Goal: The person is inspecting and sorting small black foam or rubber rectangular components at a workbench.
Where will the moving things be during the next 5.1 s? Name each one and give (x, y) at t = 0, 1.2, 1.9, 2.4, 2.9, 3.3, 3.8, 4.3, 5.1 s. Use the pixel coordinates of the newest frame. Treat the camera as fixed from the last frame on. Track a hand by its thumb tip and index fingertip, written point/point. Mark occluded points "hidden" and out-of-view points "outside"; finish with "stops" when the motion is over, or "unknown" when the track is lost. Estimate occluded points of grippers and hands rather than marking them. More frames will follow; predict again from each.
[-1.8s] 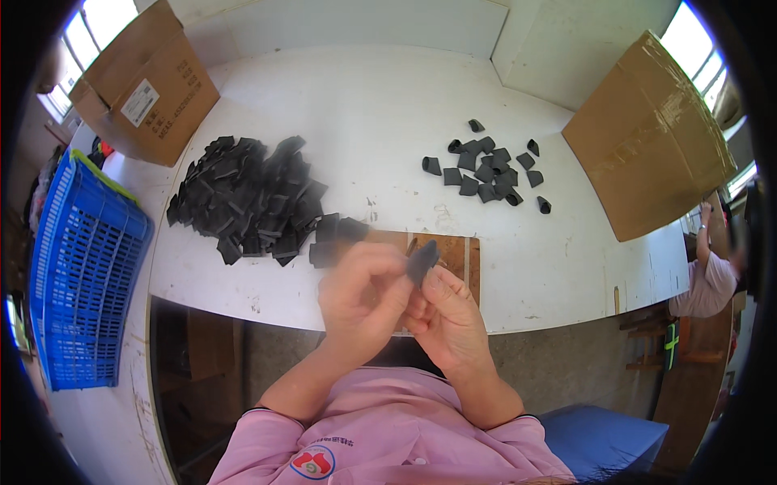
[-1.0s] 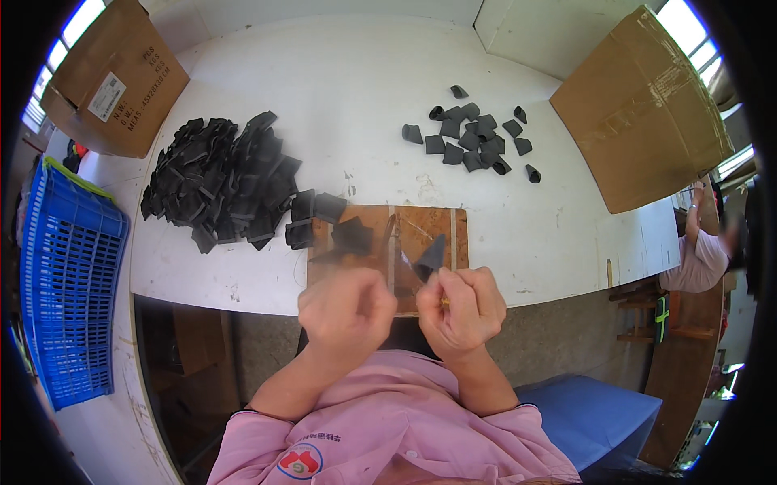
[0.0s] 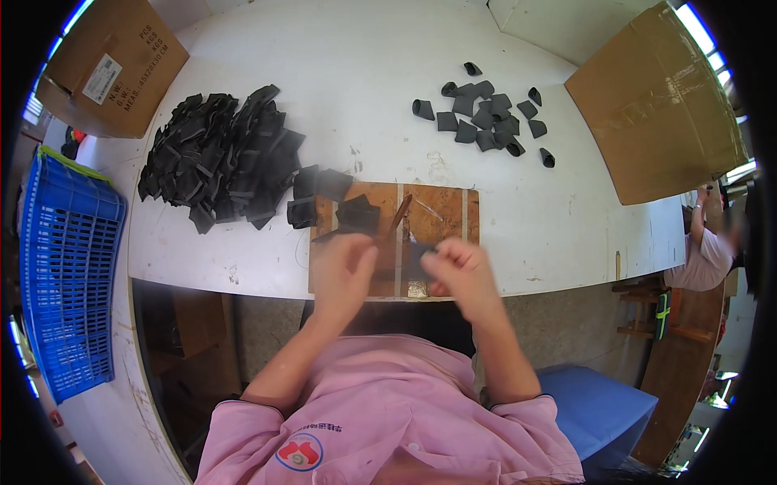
black fabric sleeve piece: (421, 251) (491, 77) stops
black fabric sleeve piece: (325, 236) (355, 189) (386, 264) (378, 258) (386, 249) (390, 260) (382, 303) (394, 207) (408, 209)
left hand: (376, 256)/(372, 247) (359, 206)/(358, 202) (407, 252)/(403, 253) (380, 246)/(382, 249) (378, 250)/(375, 251) (386, 266)/(383, 251) (354, 290)/(359, 273) (366, 196)/(373, 186) (381, 202)/(386, 190)
right hand: (436, 249)/(434, 252) (424, 256)/(418, 258) (422, 245)/(425, 251) (404, 252)/(405, 245) (397, 257)/(400, 248) (406, 255)/(406, 251) (407, 252)/(406, 273) (412, 177)/(401, 201) (392, 233)/(421, 191)

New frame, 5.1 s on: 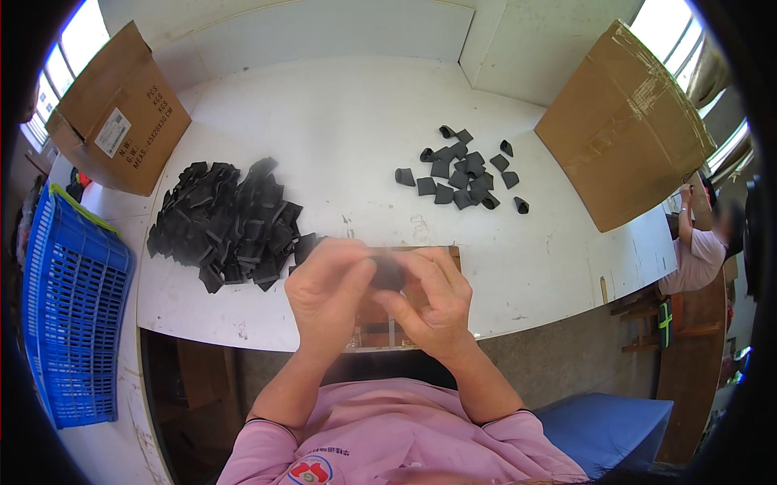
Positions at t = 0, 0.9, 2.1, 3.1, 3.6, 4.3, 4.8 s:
black fabric sleeve piece: hidden hidden hidden hidden (375, 291) (354, 299) (369, 292)
left hand: (369, 267)/(372, 257) (365, 274)/(368, 263) (355, 281)/(354, 278) (368, 301)/(367, 306) (357, 300)/(361, 303) (350, 297)/(342, 291) (363, 303)/(359, 308)
right hand: (379, 291)/(399, 256) (386, 274)/(395, 270) (412, 287)/(403, 291) (390, 309)/(393, 308) (376, 314)/(385, 317) stops

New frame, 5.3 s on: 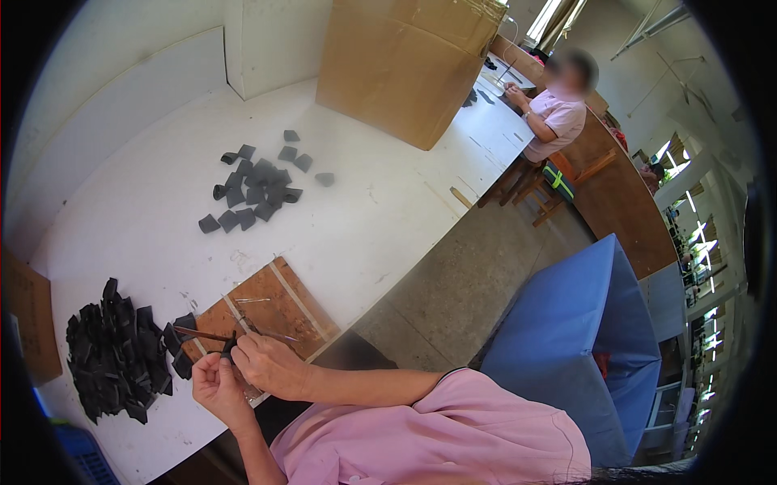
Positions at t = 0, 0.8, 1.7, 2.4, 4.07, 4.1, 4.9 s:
black fabric sleeve piece: (229, 346) (248, 358) (223, 330) (226, 333) (217, 332) (217, 330) (284, 170)
left hand: (217, 359)/(215, 358) (223, 366)/(216, 361) (176, 335)/(174, 318) (187, 337)/(168, 319) (178, 341)/(178, 339) (182, 342)/(181, 337) (186, 339)/(185, 336)
right hand: (247, 365)/(245, 359) (231, 346)/(242, 357) (190, 309)/(208, 330) (199, 322)/(203, 310) (201, 342)/(203, 330) (201, 341)/(203, 329) (248, 330)/(251, 340)

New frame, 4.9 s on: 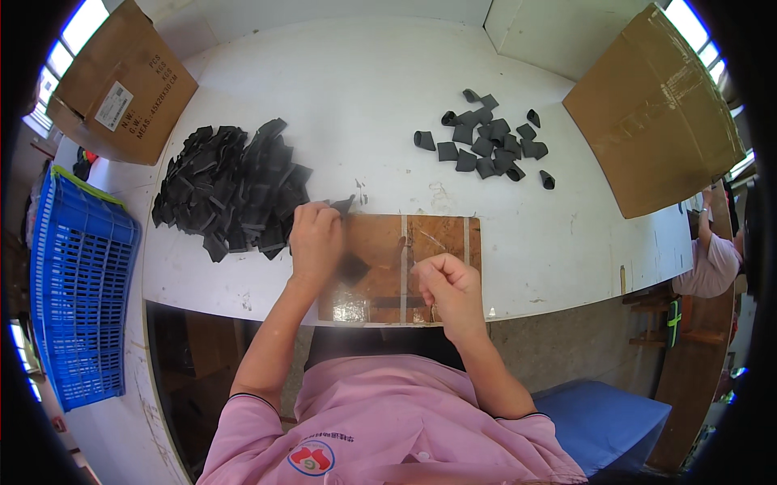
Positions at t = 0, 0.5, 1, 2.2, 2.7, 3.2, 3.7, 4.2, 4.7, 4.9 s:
black fabric sleeve piece: (341, 206) (389, 266) (395, 278) (406, 243) (374, 231) (388, 240) (394, 238) (392, 240) (382, 227) (454, 229)
left hand: (335, 221)/(337, 217) (385, 285)/(385, 278) (386, 280)/(385, 261) (391, 236)/(388, 204) (346, 216)/(353, 217) (367, 238)/(367, 236) (365, 241)/(364, 240) (393, 238)/(390, 220) (377, 243)/(373, 204) (390, 280)/(381, 236)
right hand: (425, 266)/(419, 275) (395, 288)/(402, 273) (408, 273)/(407, 267) (419, 221)/(418, 224) (390, 256)/(410, 232) (408, 247)/(414, 235) (401, 245)/(404, 231) (408, 246)/(411, 237) (407, 236)/(418, 238) (453, 242)/(442, 259)

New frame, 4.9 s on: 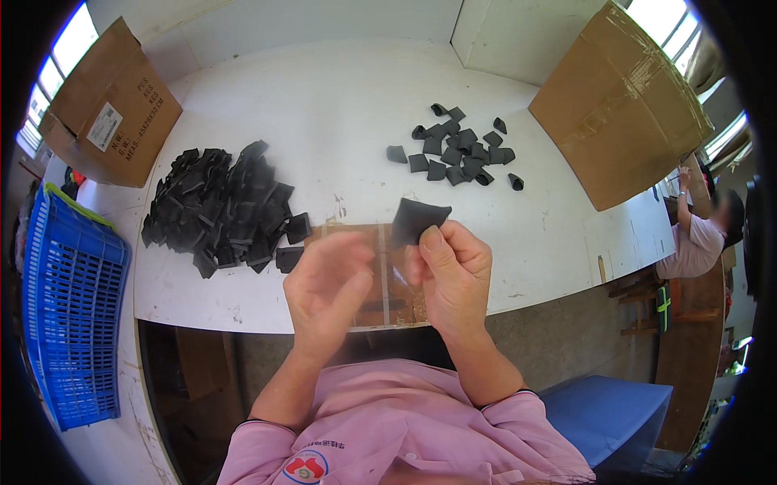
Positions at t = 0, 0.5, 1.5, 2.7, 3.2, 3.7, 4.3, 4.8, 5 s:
black fabric sleeve piece: (418, 222) (396, 264) (459, 180) hidden hidden hidden hidden hidden hidden
black fabric sleeve piece: (297, 228) (297, 228) (296, 222) (397, 292) (388, 296) (374, 286) (378, 280) (366, 239) (370, 240)
left hand: (367, 275)/(356, 236) (375, 279)/(370, 277) (316, 244)/(309, 241) (368, 301)/(373, 285) (375, 295)/(379, 294) (362, 292)/(361, 289) (356, 275)/(357, 261) (348, 231)/(350, 222) (355, 237)/(353, 213)
right hand: (419, 236)/(412, 252) (411, 282)/(417, 272) (476, 194)/(472, 190) (399, 287)/(392, 283) (392, 289)/(393, 289) (385, 294)/(385, 288) (392, 264)/(390, 284) (380, 219)/(379, 245) (377, 225)/(379, 246)

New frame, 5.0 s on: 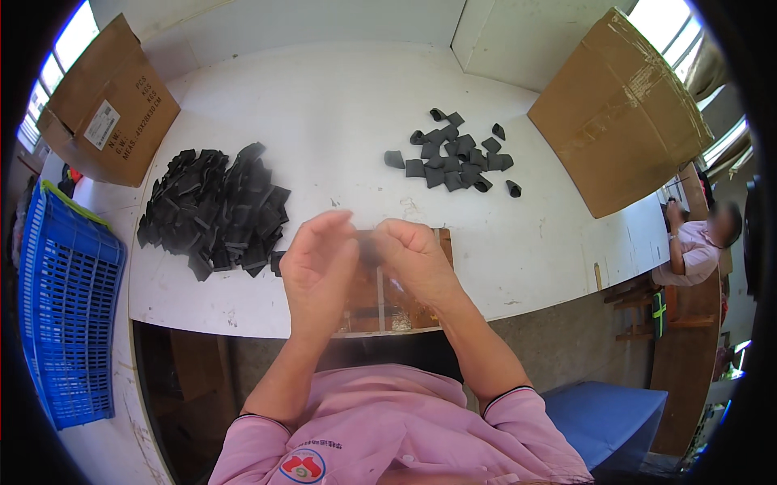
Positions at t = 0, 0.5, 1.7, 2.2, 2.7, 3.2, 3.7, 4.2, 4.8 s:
black fabric sleeve piece: (367, 249) (348, 241) (367, 247) hidden hidden hidden hidden hidden hidden
black fabric sleeve piece: (278, 263) (278, 263) (278, 263) (293, 263) (311, 276) (374, 284) (366, 291) (365, 289) (370, 295)
left hand: (352, 246)/(349, 222) (318, 232)/(329, 236) (360, 248)/(357, 242) (293, 272)/(288, 255) (300, 275)/(304, 273) (342, 290)/(344, 283) (358, 297)/(357, 295) (354, 290)/(354, 287) (348, 290)/(349, 285)
right hand: (374, 234)/(376, 255) (368, 261)/(378, 241) (378, 261)/(387, 258) (425, 243)/(409, 254) (360, 317)/(361, 308) (380, 294)/(384, 288) (375, 309)/(381, 292) (378, 296)/(379, 288) (372, 284)/(371, 301)

